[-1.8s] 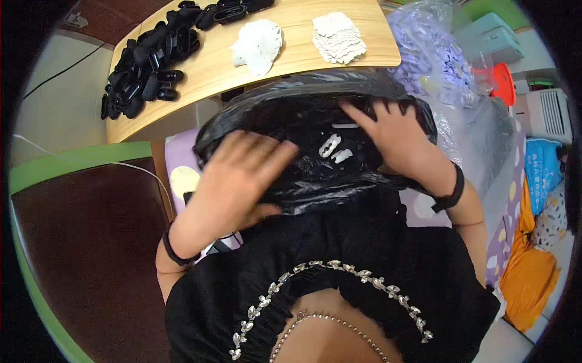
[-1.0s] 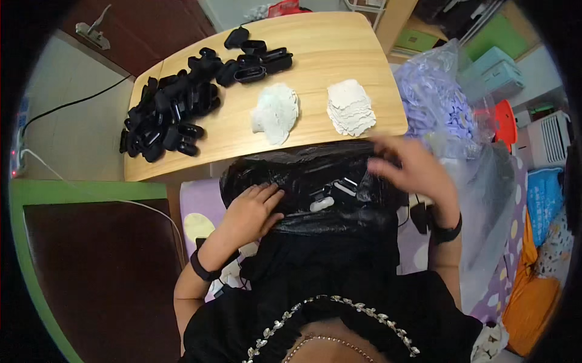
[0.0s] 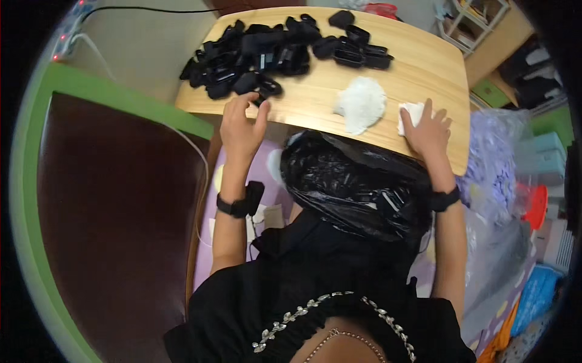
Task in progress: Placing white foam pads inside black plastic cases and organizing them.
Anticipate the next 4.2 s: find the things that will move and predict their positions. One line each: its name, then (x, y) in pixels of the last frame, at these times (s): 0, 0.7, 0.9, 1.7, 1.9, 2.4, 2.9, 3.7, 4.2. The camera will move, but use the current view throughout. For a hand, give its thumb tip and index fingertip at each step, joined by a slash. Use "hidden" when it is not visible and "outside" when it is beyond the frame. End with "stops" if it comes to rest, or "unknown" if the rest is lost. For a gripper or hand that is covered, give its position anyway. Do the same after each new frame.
black earbud case: (266, 91) (266, 88) (273, 90) (358, 148) (394, 168) (409, 171) (379, 158) (331, 169) (335, 174)
white foam pad: hidden hidden (423, 115) (455, 129) (422, 170) (394, 190) (362, 180) (319, 168) hidden
left hand: (267, 106)/(257, 99) (275, 103)/(265, 94) (275, 106)/(269, 98) (339, 164)/(329, 149) (375, 184)/(366, 159) (386, 195)/(376, 165) (356, 183)/(354, 165) (308, 155)/(322, 139) (317, 156)/(331, 144)
right hand: (406, 113)/(432, 100) (417, 139)/(424, 119) (418, 138)/(423, 124) (460, 136)/(463, 129) (434, 185)/(440, 174) (396, 210)/(398, 195) (372, 196)/(369, 183) (346, 113)/(357, 109) (345, 112)/(355, 112)

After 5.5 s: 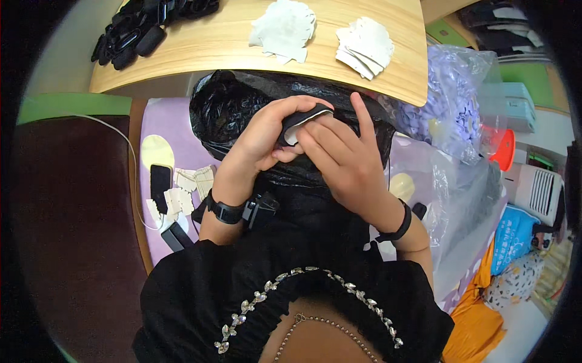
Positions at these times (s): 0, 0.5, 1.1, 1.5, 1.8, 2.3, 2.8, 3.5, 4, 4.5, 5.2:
black plastic bag: (282, 127) (293, 130) stops
black earbud case: (303, 121) (324, 130) (324, 130) (324, 130) (324, 130) hidden hidden hidden hidden hidden hidden
black earbud case: outside outside outside outside (294, 29) (321, 61) (307, 69) (223, 88) (224, 94) (259, 111) (290, 110)
white foam pad: hidden hidden (369, 38) (375, 39) (430, 14) (328, 91) (297, 103) hidden hidden hidden hidden
white foam pad: hidden hidden hidden hidden hidden hidden hidden hidden (280, 34) (263, 117) (287, 122)
left hand: (305, 101)/(330, 111) (277, 127)/(280, 97) outside outside (285, 42)/(283, 13) (310, 106)/(307, 62) (303, 109)/(295, 70) (236, 117)/(227, 77) (213, 104)/(233, 84) (254, 79)/(278, 100) (284, 89)/(303, 109)
right hand: (313, 154)/(304, 136) (324, 150)/(318, 137) (369, 61)/(370, 54) (378, 59)/(378, 56) (440, 36)/(448, 34) (344, 134)/(345, 104) (328, 133)/(321, 101) (286, 61)/(283, 41) (280, 62)/(283, 54) (289, 139)/(274, 126) (300, 145)/(285, 126)

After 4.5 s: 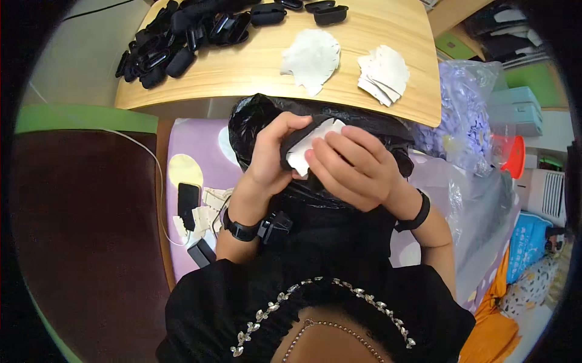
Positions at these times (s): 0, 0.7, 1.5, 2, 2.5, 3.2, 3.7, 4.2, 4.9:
black earbud case: (303, 141) (324, 137) (333, 128) (319, 122) (310, 123) (320, 175) stops
black earbud case: (326, 12) (326, 12) (326, 12) (326, 12) (326, 12) (328, 10) (383, 46) (358, 112) (326, 106)
white foam pad: (311, 148) (321, 147) (328, 150) (321, 142) (316, 139) (318, 179) stops
white foam pad: hidden hidden hidden hidden hidden (390, 64) (447, 78) (358, 147) (318, 136)
left hand: (293, 109)/(315, 129) (318, 118)/(335, 137) (327, 162)/(331, 128) (313, 152)/(315, 127) (309, 149)/(307, 128) (326, 23)/(299, 19) (363, 85)/(359, 41) (340, 151)/(345, 111) (324, 143)/(316, 105)
right hand: (327, 165)/(316, 154) (334, 170)/(322, 152) (339, 179)/(339, 156) (325, 176)/(326, 148) (326, 174)/(322, 147) (392, 85)/(392, 79) (467, 104)/(477, 89) (385, 174)/(375, 152) (349, 157)/(335, 131)

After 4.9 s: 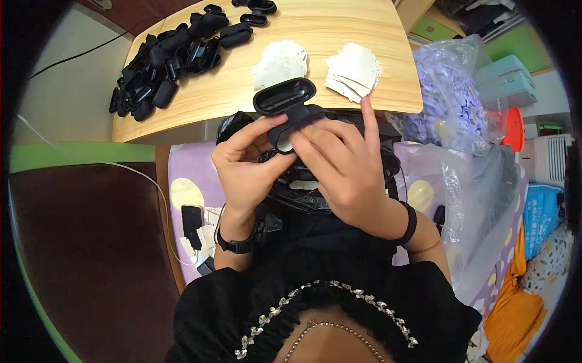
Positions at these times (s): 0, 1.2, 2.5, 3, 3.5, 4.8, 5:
black earbud case: (289, 113) (281, 153) (317, 154) stops
black earbud case: (206, 56) (206, 56) (206, 56) (203, 55) (241, 58) (315, 126) (303, 124)
white foam pad: hidden (283, 67) (318, 145) stops
white foam pad: hidden hidden hidden (355, 59) (371, 60) (310, 157) (297, 153)
left hand: (296, 148)/(282, 114) (240, 135)/(273, 132) (236, 79)/(218, 95) (213, 62)/(192, 52) (237, 79)/(224, 50) (311, 165)/(274, 100) (303, 160)/(263, 101)
right hand: (321, 158)/(300, 135) (303, 77)/(291, 66) (346, 146)/(338, 133) (356, 83)/(356, 74) (382, 64)/(382, 58) (344, 173)/(327, 156) (330, 175)/(317, 149)

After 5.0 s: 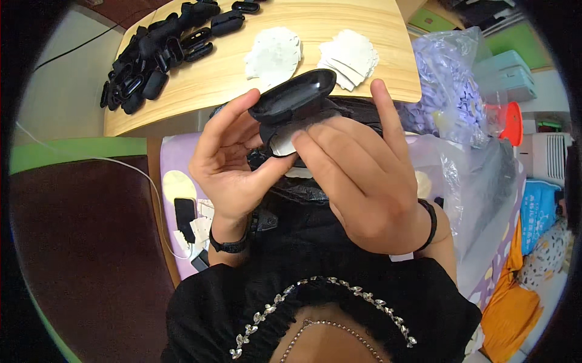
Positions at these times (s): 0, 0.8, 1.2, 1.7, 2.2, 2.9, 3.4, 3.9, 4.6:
black earbud case: (293, 111) (232, 147) (237, 155) (251, 153) (293, 143) (311, 178) stops
black earbud case: (197, 44) (197, 44) (197, 44) (197, 44) (197, 44) (203, 41) (211, 45) (253, 59) (342, 175)
white foam pad: hidden (276, 49) (273, 57) (270, 134) (289, 151) (305, 173) stops
white foam pad: hidden hidden hidden hidden hidden (352, 45) (352, 45) (366, 36) (443, 136)
left hand: (294, 150)/(249, 87) (217, 154)/(203, 127) (205, 149)/(220, 124) (244, 123)/(284, 118) (275, 122)/(317, 123) (206, 46)/(193, 37) (204, 36)/(194, 32) (266, 84)/(246, 48) (347, 186)/(344, 166)
right hand: (322, 166)/(308, 138) (265, 80)/(266, 64) (272, 84)/(277, 75) (299, 141)/(285, 122) (306, 177)/(292, 158) (355, 65)/(357, 54) (362, 55)/(363, 53) (387, 40)/(383, 32) (437, 147)/(435, 139)

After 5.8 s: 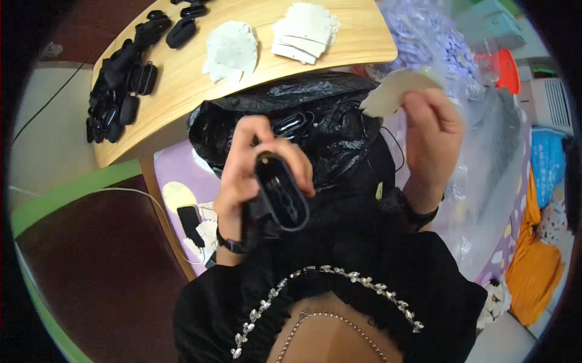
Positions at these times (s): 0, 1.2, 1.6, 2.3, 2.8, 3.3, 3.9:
black earbud case: (280, 191) (215, 176) (221, 162) (169, 162) (176, 129) (167, 147) (184, 151)
white foam pad: (396, 92) (266, 170) (258, 168) (216, 145) (231, 102) (244, 113) hidden
white foam pad: hidden hidden hidden (228, 48) (234, 54) (274, 36) (243, 149)
white foam pad: hidden hidden hidden hidden hidden (216, 92) (227, 98)
left hand: (271, 193)/(287, 166) (254, 124)/(280, 128) (253, 124)/(276, 127) (217, 165)/(205, 128) (231, 124)/(219, 90) (246, 157)/(229, 108) (259, 160)/(239, 114)
right hand: (399, 101)/(401, 91) (301, 174)/(285, 162) (287, 164)/(273, 155) (231, 65)/(236, 53) (236, 46)/(243, 44) (279, 68)/(270, 53) (273, 159)/(256, 136)

